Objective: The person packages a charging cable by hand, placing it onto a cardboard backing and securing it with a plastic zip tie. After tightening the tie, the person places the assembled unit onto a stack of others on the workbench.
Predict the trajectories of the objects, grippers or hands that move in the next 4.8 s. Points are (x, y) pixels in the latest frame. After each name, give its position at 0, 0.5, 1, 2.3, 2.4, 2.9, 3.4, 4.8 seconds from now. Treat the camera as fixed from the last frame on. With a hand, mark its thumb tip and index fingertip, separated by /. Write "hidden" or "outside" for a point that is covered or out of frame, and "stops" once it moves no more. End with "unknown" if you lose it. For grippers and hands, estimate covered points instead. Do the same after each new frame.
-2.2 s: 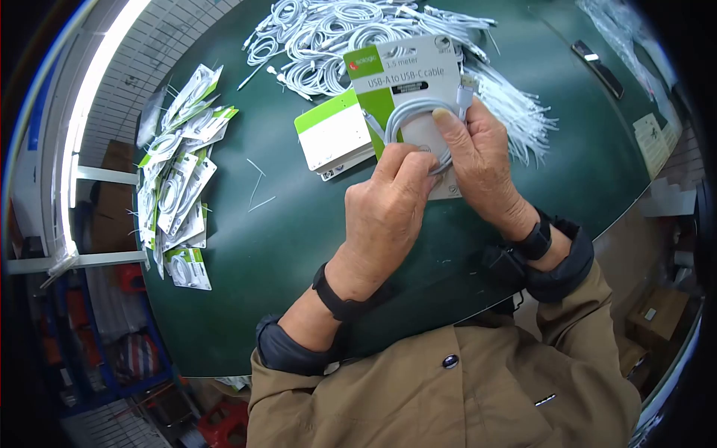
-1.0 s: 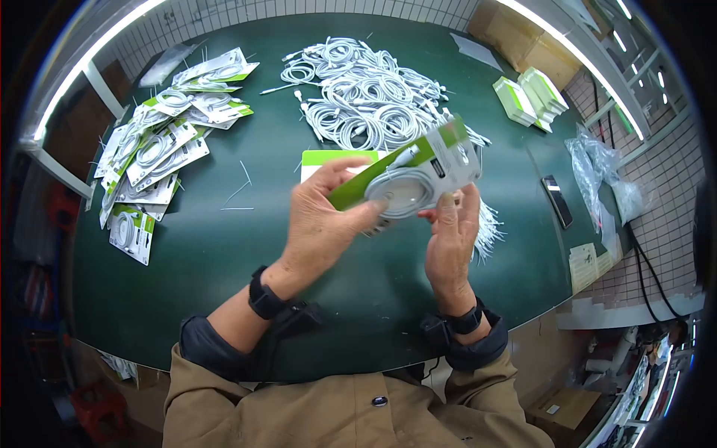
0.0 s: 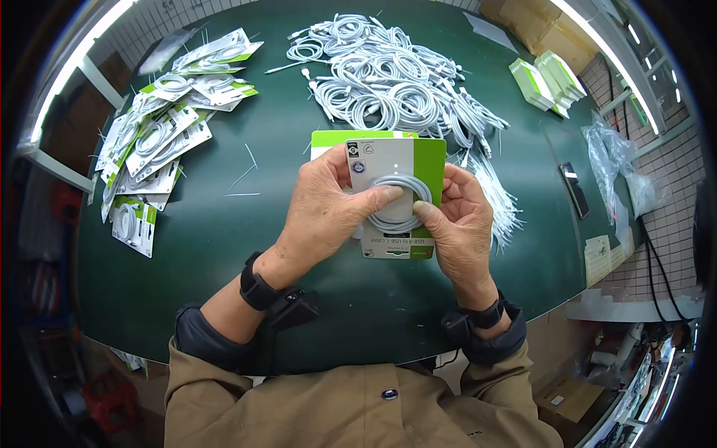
green and white card with coiled cable: (395, 199) (397, 206) (405, 206) (371, 143) (367, 143) (374, 140) (389, 202) (369, 202)
white plastic zip tie: hidden hidden hidden hidden hidden (467, 163) (467, 163) (462, 227)
left hand: (394, 193)/(384, 158) (392, 197)/(390, 177) (400, 196)/(392, 177) (356, 141)/(356, 124) (352, 141)/(353, 124) (360, 148)/(354, 122) (379, 220)/(382, 200) (367, 230)/(367, 211)
right hand: (414, 205)/(431, 163) (412, 203)/(439, 171) (412, 195)/(432, 188) (452, 192)/(457, 183) (453, 188)/(455, 182) (467, 176)/(469, 171) (462, 171)/(458, 175) (441, 232)/(447, 219)

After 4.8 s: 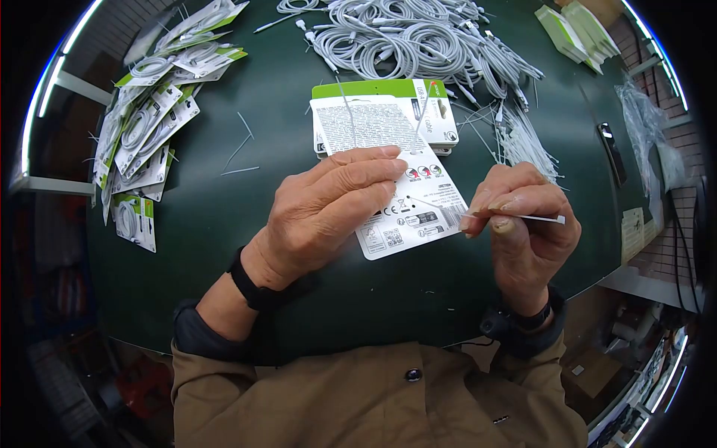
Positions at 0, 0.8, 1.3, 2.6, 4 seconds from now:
green and white card with coiled cable: (388, 174) (381, 169) (380, 170) (414, 246) (393, 198)
white plastic zip tie: (515, 217) (506, 215) (471, 235) (453, 140) (408, 174)
left hand: (388, 209)/(386, 187) (394, 213)/(383, 189) (389, 210)/(384, 196) (397, 201)/(418, 190) (393, 190)/(394, 150)
right hand: (487, 222)/(495, 204) (460, 214)/(483, 200) (435, 234)/(447, 225) (443, 170)/(434, 163) (409, 178)/(423, 172)

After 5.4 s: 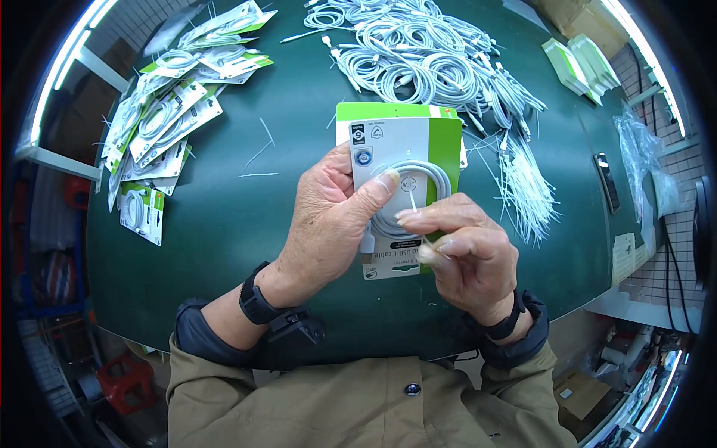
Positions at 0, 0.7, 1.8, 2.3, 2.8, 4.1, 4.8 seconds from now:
green and white card with coiled cable: (403, 199) (419, 223) (415, 218) (416, 218) (416, 220) (415, 225) (439, 242)
white plastic zip tie: (417, 213) (460, 165) (429, 208) (428, 207) (427, 207) (432, 202) (449, 236)
left hand: (392, 171)/(399, 142) (415, 201)/(417, 159) (411, 198)/(419, 162) (413, 203)/(417, 158) (416, 204)/(418, 160) (415, 211)/(419, 178) (430, 241)/(441, 191)
right hand: (409, 244)/(436, 241) (439, 191)/(450, 183) (439, 218)/(436, 209) (437, 216)/(434, 207) (434, 213)/(433, 201) (437, 198)/(437, 186) (464, 193)/(443, 191)

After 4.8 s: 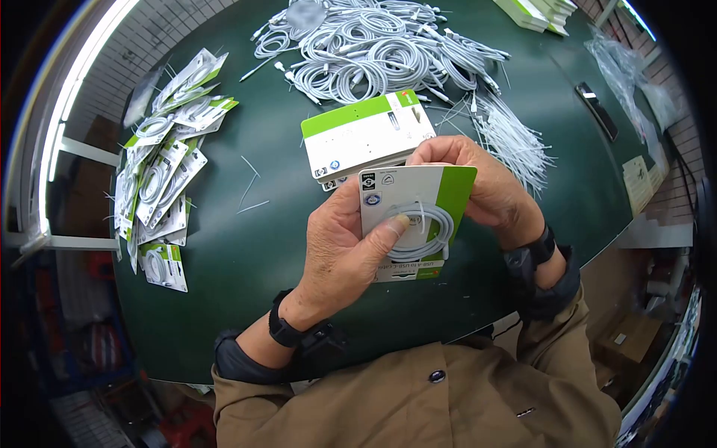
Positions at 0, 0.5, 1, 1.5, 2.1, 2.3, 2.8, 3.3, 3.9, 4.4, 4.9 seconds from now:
green and white card with coiled cable: (412, 224) (418, 227) (420, 228) (418, 229) (431, 231) (428, 240) (432, 245) (419, 240) (417, 235) (413, 233) (372, 205)
white plastic zip tie: (422, 215) (426, 219) (421, 180) (416, 184) (427, 187) (428, 202) (433, 210) (421, 217) (423, 212) (432, 223) (373, 183)
left hand: (403, 225)/(400, 175) (411, 229)/(403, 177) (411, 228)/(409, 189) (407, 233)/(406, 194) (420, 255)/(427, 215) (418, 259)/(418, 230) (425, 258)/(411, 254) (415, 263)/(411, 261) (412, 259)/(406, 256) (412, 244)/(398, 244) (372, 199)/(337, 164)
right hand: (422, 170)/(406, 174) (433, 184)/(421, 185) (419, 153)/(417, 162) (411, 152)/(411, 165) (425, 152)/(422, 166) (428, 159)/(422, 172) (429, 170)/(427, 179) (410, 188)/(417, 197) (415, 178)/(419, 184) (450, 187)/(446, 187) (399, 187)/(389, 155)

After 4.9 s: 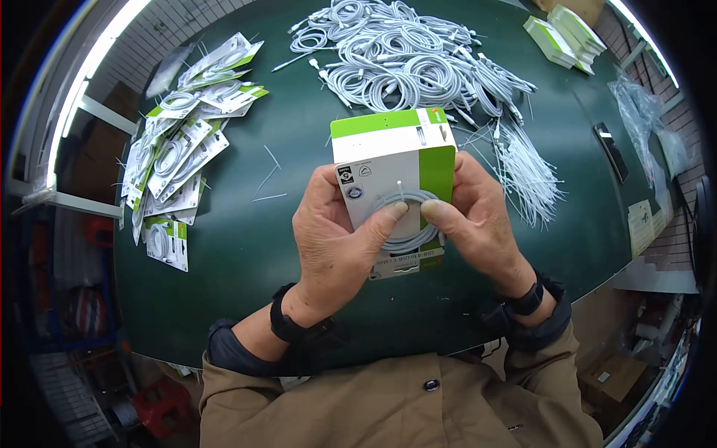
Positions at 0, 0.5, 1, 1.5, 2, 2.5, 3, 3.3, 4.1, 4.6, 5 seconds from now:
green and white card with coiled cable: (398, 213) (404, 221) (424, 205) (426, 202) (436, 196) (441, 190) (445, 182) (443, 177) (447, 171) (445, 176) (443, 181)
white plastic zip tie: (401, 193) (404, 187) (421, 167) (423, 166) (435, 158) (441, 153) (442, 144) (444, 142) (450, 134) (447, 138) (446, 144)
left hand: (399, 208)/(370, 169) (392, 198)/(393, 172) (399, 223)/(410, 188) (409, 233)/(426, 218) (435, 222)/(438, 208) (452, 219)/(438, 206) (458, 202)/(444, 199) (455, 203)/(444, 189) (440, 154)/(440, 136) (439, 161)/(437, 137) (440, 167)/(437, 145)
right hand: (427, 200)/(419, 168) (423, 191)/(415, 177) (445, 160)/(435, 153) (447, 160)/(432, 149) (459, 151)/(438, 147) (468, 148)/(447, 144) (465, 151)/(449, 146) (454, 155)/(481, 121) (463, 155)/(482, 139) (461, 156)/(471, 137) (454, 158)/(456, 143)

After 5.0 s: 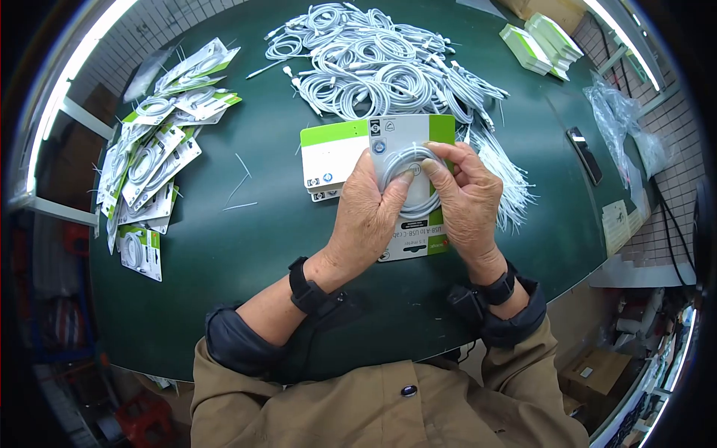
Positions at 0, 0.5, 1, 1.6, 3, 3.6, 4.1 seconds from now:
green and white card with coiled cable: (411, 188) (407, 180) (406, 207) (399, 144) (404, 163) (412, 167) (423, 170)
left hand: (408, 174)/(405, 152) (400, 174)/(399, 141) (391, 190)/(409, 155) (389, 160)/(364, 109) (399, 171)/(397, 149) (408, 172)/(398, 162) (405, 198)/(399, 162)
right hand: (422, 164)/(424, 150) (435, 159)/(454, 120) (394, 221)/(398, 147) (412, 179)/(432, 150) (421, 170)/(427, 158) (418, 171)/(425, 152) (428, 172)/(435, 158)

